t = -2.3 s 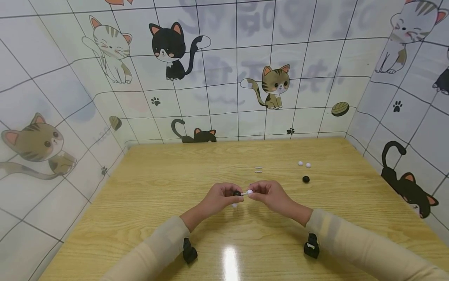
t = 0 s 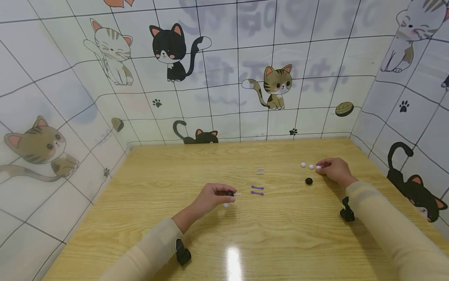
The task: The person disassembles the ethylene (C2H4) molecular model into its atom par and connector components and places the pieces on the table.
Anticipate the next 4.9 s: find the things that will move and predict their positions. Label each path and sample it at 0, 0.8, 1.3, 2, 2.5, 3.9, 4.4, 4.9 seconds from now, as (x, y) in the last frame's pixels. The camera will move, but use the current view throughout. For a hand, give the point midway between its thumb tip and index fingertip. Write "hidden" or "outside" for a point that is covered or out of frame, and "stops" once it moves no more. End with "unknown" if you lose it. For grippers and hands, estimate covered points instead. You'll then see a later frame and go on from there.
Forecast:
short white connector rod: (238, 194) (239, 195) (241, 195) (241, 196) (242, 196) (259, 180) (259, 176) (259, 176)
right hand: (320, 167) (321, 166) (310, 163) (269, 182) (250, 194) (265, 179) stops

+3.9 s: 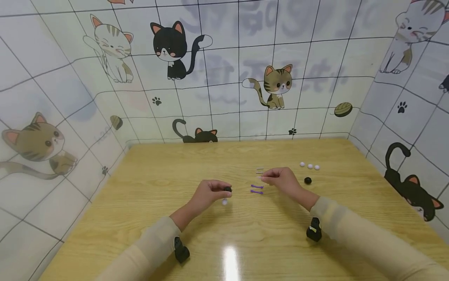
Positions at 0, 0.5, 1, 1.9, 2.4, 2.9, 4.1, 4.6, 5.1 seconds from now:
black atom ball: (228, 190) (228, 190) (229, 191) (232, 194) (235, 195) (236, 194) (244, 195) stops
small white atom ball: (224, 202) (223, 204) (225, 203) (227, 207) (228, 204) (229, 201) (232, 198) stops
short white connector rod: hidden (225, 199) (227, 200) (229, 201) (232, 201) (232, 199) (237, 197) stops
left hand: (234, 192) (234, 192) (235, 192) (238, 197) (238, 199) stops
right hand: (265, 179) (264, 174) (264, 175) (264, 174) (265, 174) (263, 173) (248, 196) stops

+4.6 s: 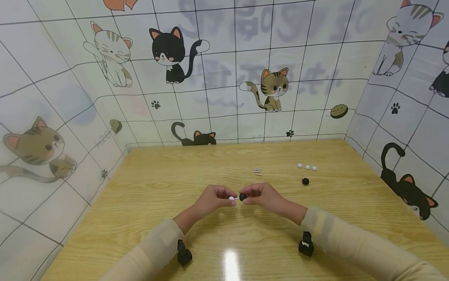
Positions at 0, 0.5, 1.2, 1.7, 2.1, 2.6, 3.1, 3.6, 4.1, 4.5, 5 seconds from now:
black atom ball: (243, 197) (244, 196) (249, 199) (252, 199) (266, 194) (283, 187) (302, 181) (315, 182) stops
small white atom ball: (232, 198) (233, 198) (238, 200) (240, 201) (232, 199) (222, 196) (221, 196) (221, 195) (222, 194) (223, 194) (226, 192)
short white connector rod: (236, 198) (238, 198) (243, 200) (245, 200) (237, 199) (228, 195) (227, 195) (227, 194) (228, 193) (229, 192) hidden
left hand: (239, 200) (239, 201) (244, 203) (246, 203) (237, 202) (228, 199) (227, 199) (229, 197) stops

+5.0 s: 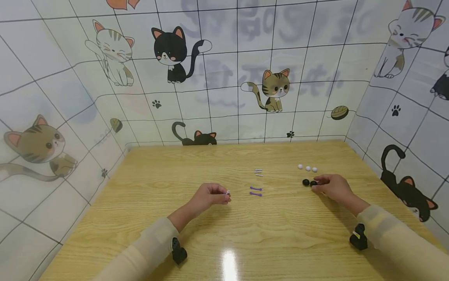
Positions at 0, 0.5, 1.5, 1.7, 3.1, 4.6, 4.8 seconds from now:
small white atom ball: (227, 192) (229, 192) (240, 200) (242, 201) (245, 197) (269, 188) (273, 185)
short white connector rod: hidden hidden (234, 199) (237, 200) (239, 197) (233, 189) (236, 187)
left hand: (232, 197) (233, 197) (240, 202) (241, 203) (242, 200) (234, 191) (236, 189)
right hand: (316, 184) (312, 177) (263, 194) (256, 198) (247, 199) (270, 190) (275, 187)

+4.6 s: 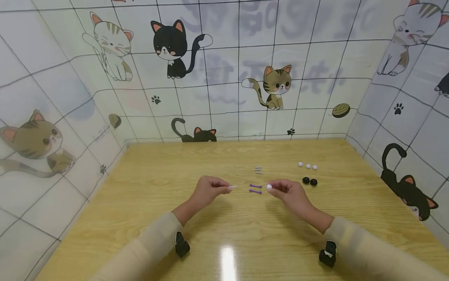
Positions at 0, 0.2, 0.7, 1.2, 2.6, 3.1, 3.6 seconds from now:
small white atom ball: (269, 187) (273, 184) (288, 173) (310, 166) (326, 166) (323, 168) hidden
short white connector rod: (234, 187) (236, 185) (242, 178) (253, 174) (258, 175) (258, 176) hidden
left hand: (234, 189) (237, 187) (243, 180) (253, 176) (259, 176) (259, 177) unknown
right hand: (270, 189) (276, 185) (291, 175) (312, 165) (328, 166) (325, 169) unknown

